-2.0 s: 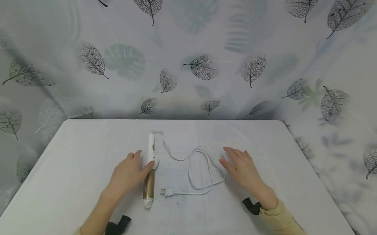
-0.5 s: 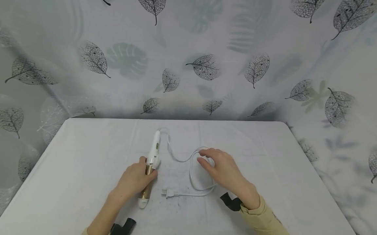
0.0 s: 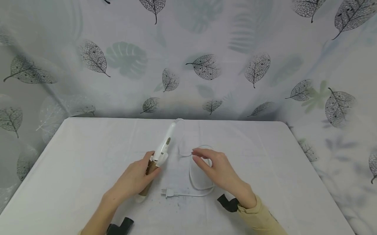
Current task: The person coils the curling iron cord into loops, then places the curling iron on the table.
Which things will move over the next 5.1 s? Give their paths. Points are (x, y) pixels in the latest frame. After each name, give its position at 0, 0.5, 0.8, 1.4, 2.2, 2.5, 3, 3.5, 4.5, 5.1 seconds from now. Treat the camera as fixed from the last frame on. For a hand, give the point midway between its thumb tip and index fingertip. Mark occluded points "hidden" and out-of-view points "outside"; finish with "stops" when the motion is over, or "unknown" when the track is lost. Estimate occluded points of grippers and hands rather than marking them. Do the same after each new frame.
white and gold corded curling iron: (157, 162) (164, 164) (164, 161) (163, 150) (166, 161) (166, 165) (167, 169) (169, 168) (161, 152) (157, 148)
left hand: (160, 162) (167, 164) (166, 163) (159, 153) (164, 166) (165, 169) (163, 179) (164, 178) (156, 161) (150, 159)
right hand: (194, 155) (192, 157) (190, 159) (191, 165) (197, 160) (204, 157) (208, 152) (207, 151) (208, 146) (202, 152)

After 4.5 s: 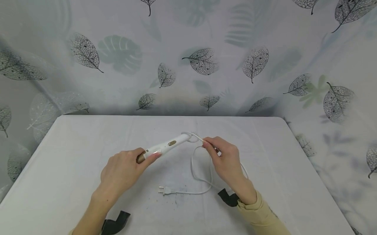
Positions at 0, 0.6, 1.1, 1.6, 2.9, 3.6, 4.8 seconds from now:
white and gold corded curling iron: (157, 151) (153, 147) (151, 144) (152, 143) (162, 160) (168, 175) (169, 174)
left hand: (152, 160) (146, 158) (144, 156) (145, 156) (154, 168) (162, 182) (163, 183)
right hand: (205, 143) (199, 150) (202, 146) (202, 150) (206, 150) (206, 150) (202, 153)

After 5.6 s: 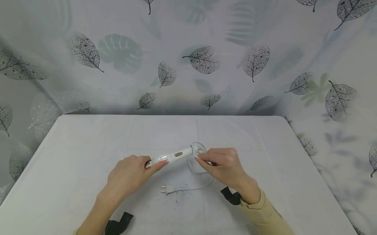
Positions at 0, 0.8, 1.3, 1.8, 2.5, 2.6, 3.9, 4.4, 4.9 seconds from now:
white and gold corded curling iron: (163, 160) (160, 151) (154, 145) (155, 145) (158, 147) (159, 148) (165, 167) (168, 174) (169, 174)
left hand: (158, 170) (151, 163) (146, 158) (148, 158) (153, 159) (154, 160) (160, 176) (163, 182) (165, 182)
right hand: (200, 161) (197, 159) (200, 153) (202, 151) (204, 148) (204, 149) (208, 141) (210, 146) (209, 150)

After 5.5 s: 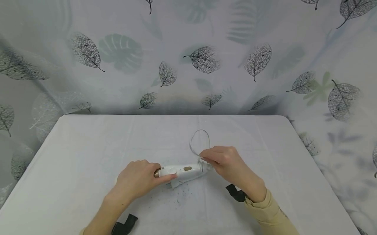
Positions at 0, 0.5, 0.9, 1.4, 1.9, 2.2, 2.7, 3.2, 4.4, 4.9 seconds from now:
white and gold corded curling iron: (170, 172) (169, 167) (166, 160) (163, 154) (160, 151) (159, 150) (155, 147) (152, 144) (157, 148) (163, 158)
left hand: (167, 180) (165, 176) (161, 170) (158, 165) (154, 163) (152, 162) (148, 158) (145, 156) (153, 158) (158, 167)
right hand: (204, 158) (202, 161) (201, 157) (203, 153) (203, 152) (202, 152) (204, 152) (206, 150) (207, 151) (212, 149)

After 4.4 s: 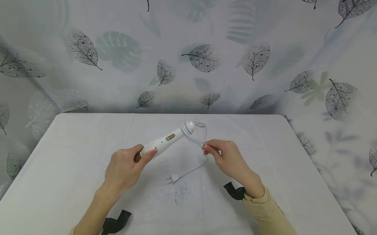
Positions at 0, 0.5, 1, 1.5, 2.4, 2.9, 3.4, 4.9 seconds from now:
white and gold corded curling iron: (155, 147) (161, 157) (165, 165) (168, 171) (172, 180) (171, 178) (173, 180) (168, 172)
left hand: (151, 157) (156, 166) (158, 174) (164, 179) (166, 188) (166, 187) (167, 189) (165, 181)

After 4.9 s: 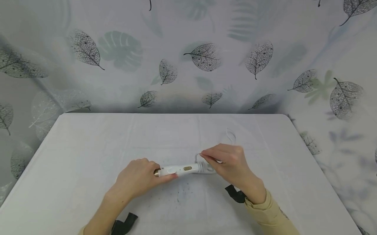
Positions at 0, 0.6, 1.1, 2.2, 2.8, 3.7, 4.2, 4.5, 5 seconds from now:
white and gold corded curling iron: (170, 172) (167, 160) (163, 155) (157, 146) (156, 144) (160, 147) (165, 154) (168, 160) (171, 166)
left hand: (167, 181) (161, 172) (158, 166) (152, 158) (151, 156) (157, 160) (161, 166) (163, 170) (167, 176)
right hand: (204, 156) (205, 154) (201, 156) (212, 140) (211, 144) (208, 144) (209, 144) (211, 144) (207, 146)

